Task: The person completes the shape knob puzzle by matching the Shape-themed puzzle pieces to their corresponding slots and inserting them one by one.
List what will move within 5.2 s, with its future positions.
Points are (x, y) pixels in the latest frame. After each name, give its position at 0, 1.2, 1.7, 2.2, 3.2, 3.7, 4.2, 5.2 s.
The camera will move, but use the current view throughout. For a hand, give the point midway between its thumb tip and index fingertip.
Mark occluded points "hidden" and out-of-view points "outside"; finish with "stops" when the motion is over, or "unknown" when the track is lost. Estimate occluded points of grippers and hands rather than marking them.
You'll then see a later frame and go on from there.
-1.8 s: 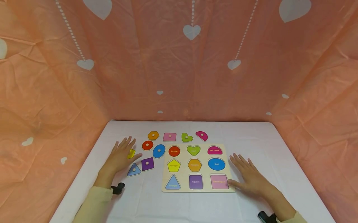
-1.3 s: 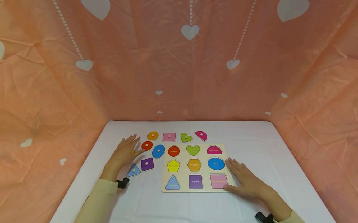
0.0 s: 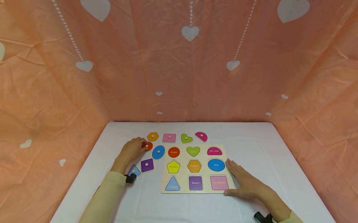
red circle puzzle piece: (147, 146) (147, 146) (148, 147) (153, 147) (167, 148) (172, 149) (174, 151) (174, 152)
left hand: (145, 147) (144, 146) (145, 147) (150, 147) (164, 148) (169, 150) (171, 151) (173, 151)

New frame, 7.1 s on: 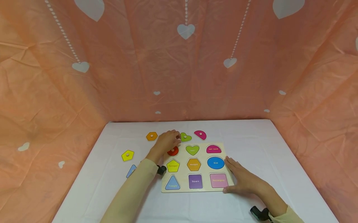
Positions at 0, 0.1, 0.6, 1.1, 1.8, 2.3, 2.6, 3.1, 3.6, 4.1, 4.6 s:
green heart puzzle piece: (186, 138) (186, 138) (186, 138) (186, 138) (186, 138) (186, 138) (186, 138) (186, 138) (188, 140) (190, 143) (192, 146)
left hand: (179, 141) (179, 140) (182, 138) (183, 138) (184, 138) (184, 138) (184, 138) (183, 138) (185, 139) (187, 143) (190, 146)

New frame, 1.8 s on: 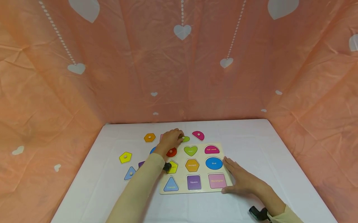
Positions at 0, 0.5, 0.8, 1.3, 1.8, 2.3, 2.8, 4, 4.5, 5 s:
green heart puzzle piece: (184, 139) (184, 138) (184, 139) (184, 139) (186, 140) (188, 144) (190, 147) (192, 149) stops
left hand: (182, 139) (182, 139) (182, 139) (181, 138) (183, 140) (185, 143) (188, 146) (189, 150) stops

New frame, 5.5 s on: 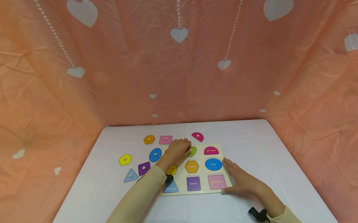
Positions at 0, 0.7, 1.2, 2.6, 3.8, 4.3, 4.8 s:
left hand: (189, 151) (189, 152) (190, 148) (193, 139) (195, 137) (193, 138) (192, 138)

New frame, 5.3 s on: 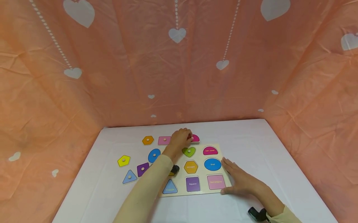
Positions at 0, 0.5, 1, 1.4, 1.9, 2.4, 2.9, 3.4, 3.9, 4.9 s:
magenta semicircle puzzle piece: (193, 139) (195, 140) (199, 141) (202, 143) (205, 146) (208, 148) (210, 149) stops
left hand: (190, 138) (192, 140) (195, 141) (199, 143) (202, 145) (205, 148) stops

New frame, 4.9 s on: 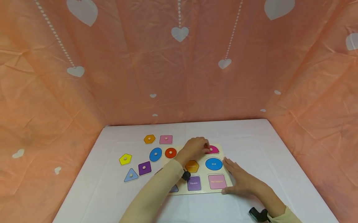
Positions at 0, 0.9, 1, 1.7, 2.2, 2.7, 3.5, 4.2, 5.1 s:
left hand: (207, 150) (188, 147) (184, 146) (161, 147) (144, 148) (131, 150) (123, 159) stops

